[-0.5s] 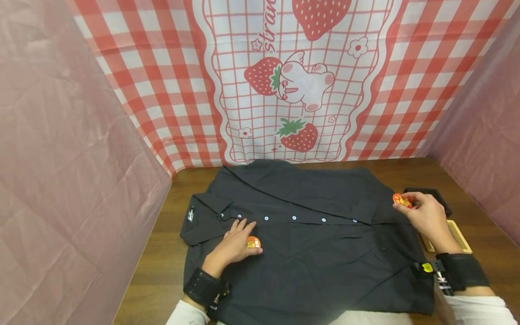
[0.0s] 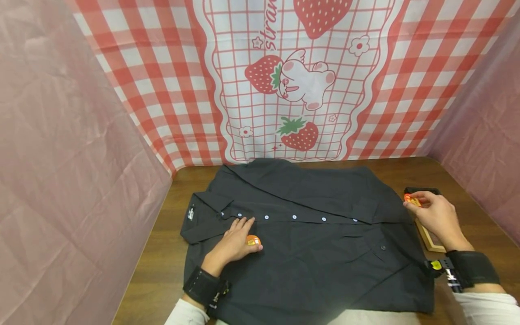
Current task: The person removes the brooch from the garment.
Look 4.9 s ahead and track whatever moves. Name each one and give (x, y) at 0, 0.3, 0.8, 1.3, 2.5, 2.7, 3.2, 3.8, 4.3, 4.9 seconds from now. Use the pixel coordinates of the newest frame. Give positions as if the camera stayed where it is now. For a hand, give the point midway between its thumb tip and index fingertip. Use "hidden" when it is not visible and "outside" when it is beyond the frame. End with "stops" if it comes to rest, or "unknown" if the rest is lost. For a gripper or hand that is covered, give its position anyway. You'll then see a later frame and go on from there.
round red brooch with yellow star: (412, 200) (418, 200) (423, 200) (430, 200) (426, 200) stops
right hand: (411, 198) (416, 198) (423, 199) (429, 199) stops

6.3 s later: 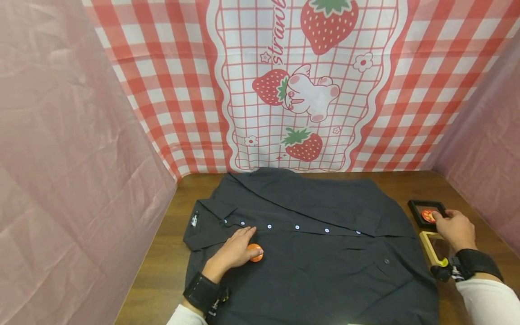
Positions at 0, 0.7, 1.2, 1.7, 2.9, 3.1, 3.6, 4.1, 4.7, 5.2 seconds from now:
right hand: (446, 212) (445, 206) (433, 201) unknown

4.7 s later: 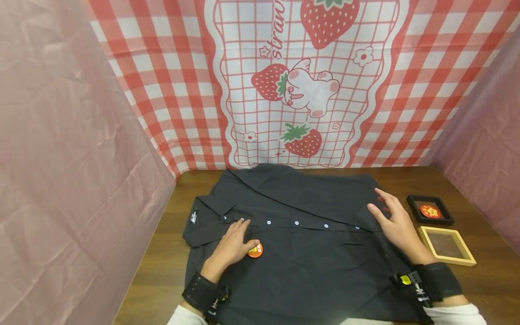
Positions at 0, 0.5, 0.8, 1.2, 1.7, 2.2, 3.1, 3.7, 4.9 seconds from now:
right hand: (374, 197) (367, 197) (364, 199) (358, 201) (350, 200) (343, 205) (333, 210) (328, 210) (309, 215)

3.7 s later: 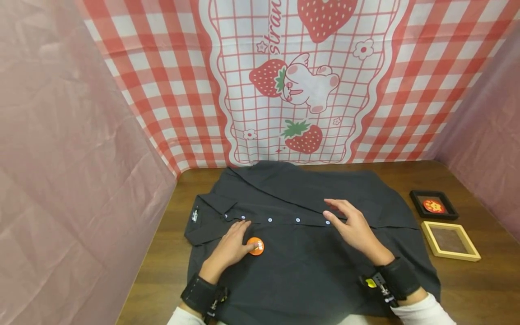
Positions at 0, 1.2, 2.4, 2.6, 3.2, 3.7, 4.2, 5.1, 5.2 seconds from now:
right hand: (329, 207) (309, 213) (291, 224) (288, 226) (278, 236) (270, 239) (265, 240) (258, 243) (258, 244)

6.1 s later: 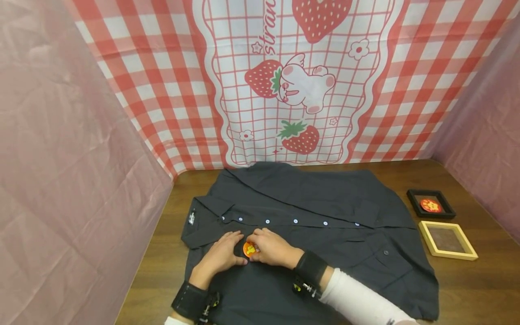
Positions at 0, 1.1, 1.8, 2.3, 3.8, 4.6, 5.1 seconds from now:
round orange brooch with yellow figure: (251, 249) (254, 245) (252, 245) (254, 246) (262, 244) stops
right hand: (254, 249) (255, 246) (255, 245) (256, 248) (265, 246) stops

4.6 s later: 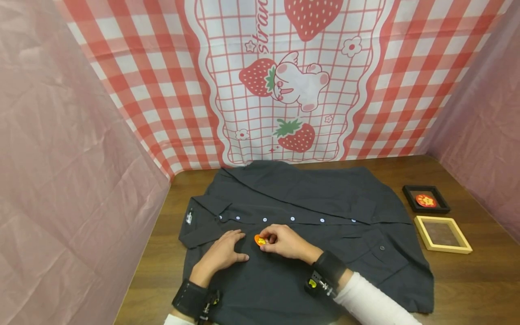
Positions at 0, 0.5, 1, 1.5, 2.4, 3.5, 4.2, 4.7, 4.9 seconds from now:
left hand: (252, 246) (255, 240) (258, 238) (260, 239) (261, 237) stops

